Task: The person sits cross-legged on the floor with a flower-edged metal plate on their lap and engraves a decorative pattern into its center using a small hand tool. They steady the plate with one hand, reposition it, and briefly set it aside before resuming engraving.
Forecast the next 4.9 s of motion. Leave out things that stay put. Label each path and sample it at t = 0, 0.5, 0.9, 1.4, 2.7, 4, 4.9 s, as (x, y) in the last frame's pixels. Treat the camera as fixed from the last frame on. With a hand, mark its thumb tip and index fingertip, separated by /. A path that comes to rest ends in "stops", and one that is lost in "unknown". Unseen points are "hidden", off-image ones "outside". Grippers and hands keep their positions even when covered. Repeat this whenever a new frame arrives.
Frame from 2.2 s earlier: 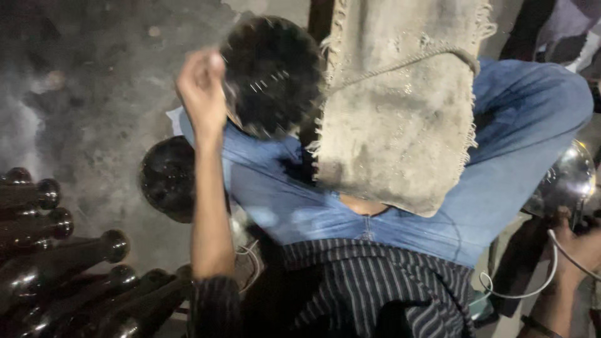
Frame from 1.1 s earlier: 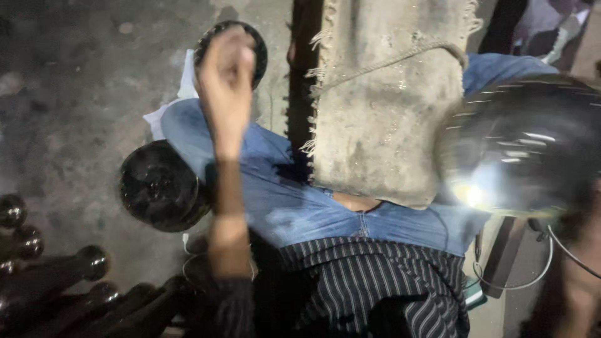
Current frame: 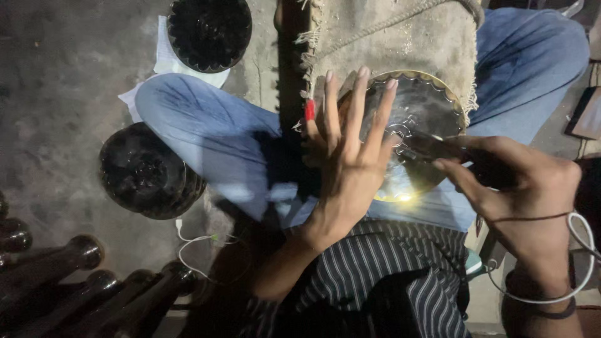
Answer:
two-pronged metal engraving divider: (449, 150) (437, 147) (433, 146) (432, 149) (430, 152) (415, 126) (384, 153)
left hand: (393, 139)/(392, 85) (408, 150)/(379, 85) (408, 145)/(367, 87) (408, 147)/(369, 84) (410, 145)/(368, 80) (339, 117)/(336, 105) (338, 113)/(335, 110)
right hand: (444, 162)/(461, 139) (430, 153)/(441, 130) (427, 154)/(435, 135) (427, 166)/(432, 140) (425, 163)/(426, 138) (432, 129)/(438, 111) (393, 178)/(373, 154)

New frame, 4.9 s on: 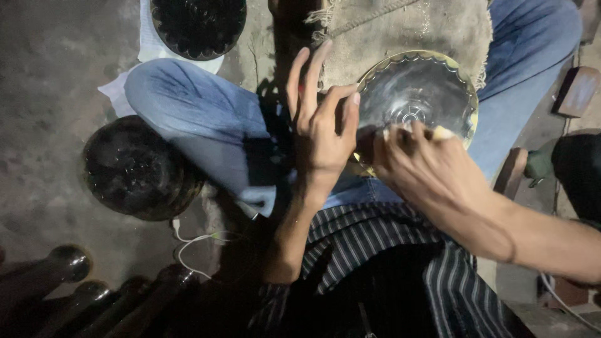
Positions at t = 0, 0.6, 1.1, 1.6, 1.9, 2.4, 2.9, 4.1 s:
black scallop-patterned metal plate: (413, 115) (421, 117) (416, 119) (436, 113) (432, 114) (453, 120) outside outside
two-pronged metal engraving divider: (399, 136) (412, 134) (399, 81) (480, 74) (543, 69) (533, 64) (548, 59) (545, 61)
left hand: (357, 96)/(353, 93) (358, 97)/(355, 94) (355, 102)/(354, 97) (328, 108)/(315, 89) (348, 130)/(334, 106) (386, 116)/(370, 98) outside (125, 95)/(123, 90)
right hand: (409, 162)/(387, 138) (437, 159)/(439, 155) (449, 105)/(433, 91) (442, 100)/(415, 86) (508, 67)/(528, 68) (532, 65)/(532, 78) (548, 61)/(545, 86) (542, 67)/(539, 79)

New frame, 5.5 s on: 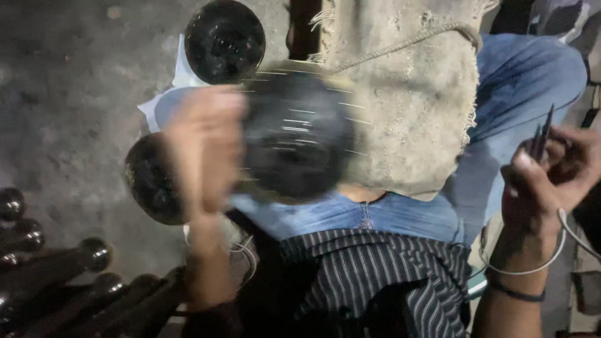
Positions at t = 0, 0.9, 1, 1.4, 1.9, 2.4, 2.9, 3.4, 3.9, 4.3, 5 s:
black gold-rimmed metal plate: (289, 133) (377, 147) (376, 147) stops
two-pronged metal engraving divider: (540, 143) (457, 160) (444, 159) (414, 158) (412, 158) (413, 161) (412, 161) (409, 163) stops
left hand: (220, 103)/(225, 99) (357, 144)/(359, 93) (371, 157)/(355, 101) (389, 162)/(326, 105) (387, 163)/(327, 107) (384, 161)/(330, 104) stops
right hand: (521, 155)/(550, 143) (434, 165)/(455, 137) (424, 162)/(441, 131) (405, 164)/(418, 139) (399, 165)/(410, 143) (401, 167)/(407, 144) (399, 167)/(407, 146) (401, 172)/(409, 151) stops

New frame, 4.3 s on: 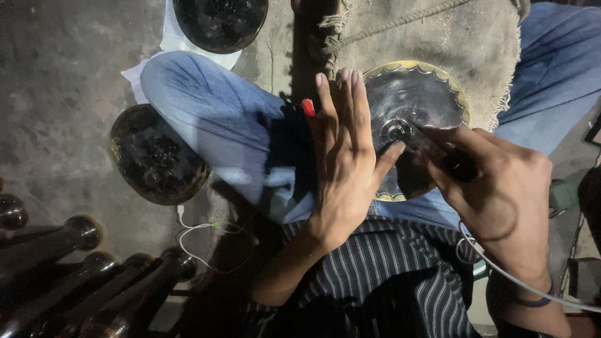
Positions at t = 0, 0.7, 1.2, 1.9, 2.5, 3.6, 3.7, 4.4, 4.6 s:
two-pronged metal engraving divider: (435, 149) (433, 150) (433, 150) (431, 148) (422, 133) (361, 122) (367, 125) (400, 145) (419, 139)
right hand: (422, 160)/(439, 140) (423, 160)/(437, 138) (422, 160)/(439, 141) (423, 167)/(434, 139) (436, 146)/(423, 115) (407, 118)/(412, 122) (392, 150)/(393, 151) (424, 168)/(442, 172) (435, 171)/(463, 152)

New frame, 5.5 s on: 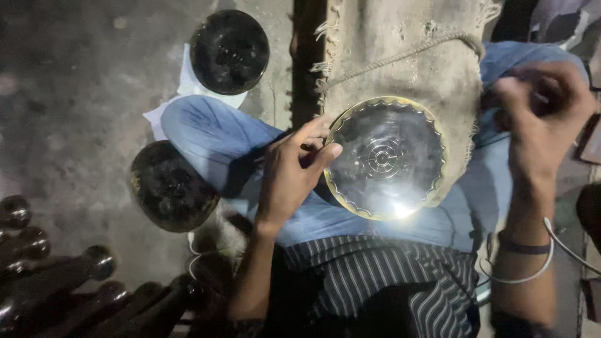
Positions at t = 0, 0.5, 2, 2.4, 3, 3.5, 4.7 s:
black gold-rimmed metal plate: (385, 158) (362, 146) (231, 58) stops
black gold-rimmed metal plate: (174, 186) (174, 186) (172, 185) (159, 178) (252, 177) (398, 150) (397, 152)
two-pronged metal engraving divider: (535, 97) (521, 98) (503, 101) (502, 102) (529, 144) (475, 188) (432, 167)
left hand: (338, 147)/(327, 116) (301, 130)/(305, 107) (166, 164)/(150, 141) (126, 164)/(116, 155) (188, 138)/(193, 135) (374, 111)/(369, 89) (402, 170)/(354, 107)
right hand: (498, 84)/(517, 85) (504, 94)/(506, 97) (485, 96)/(492, 96) (484, 99)/(495, 96) (504, 150)/(537, 141) (463, 192)/(483, 164) (420, 175)/(429, 153)

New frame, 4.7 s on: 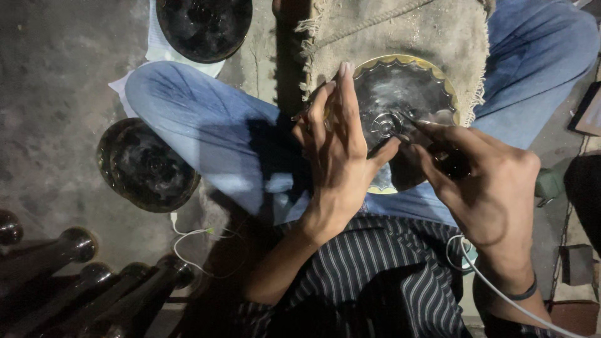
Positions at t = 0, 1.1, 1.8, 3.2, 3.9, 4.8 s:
black gold-rimmed metal plate: (392, 125) (390, 123) (390, 124) (387, 126) (379, 128) (375, 127)
two-pronged metal engraving divider: (430, 141) (425, 144) (421, 143) (396, 99) (409, 118) (398, 134)
left hand: (396, 144)/(345, 72) (393, 144)/(342, 71) (398, 144)/(343, 73) (410, 146)/(352, 71) (336, 115)/(312, 72) (323, 105)/(317, 77)
right hand: (417, 150)/(428, 126) (408, 150)/(418, 129) (406, 152)/(416, 130) (443, 108)/(451, 103) (406, 137)/(434, 99) (428, 153)/(425, 150)

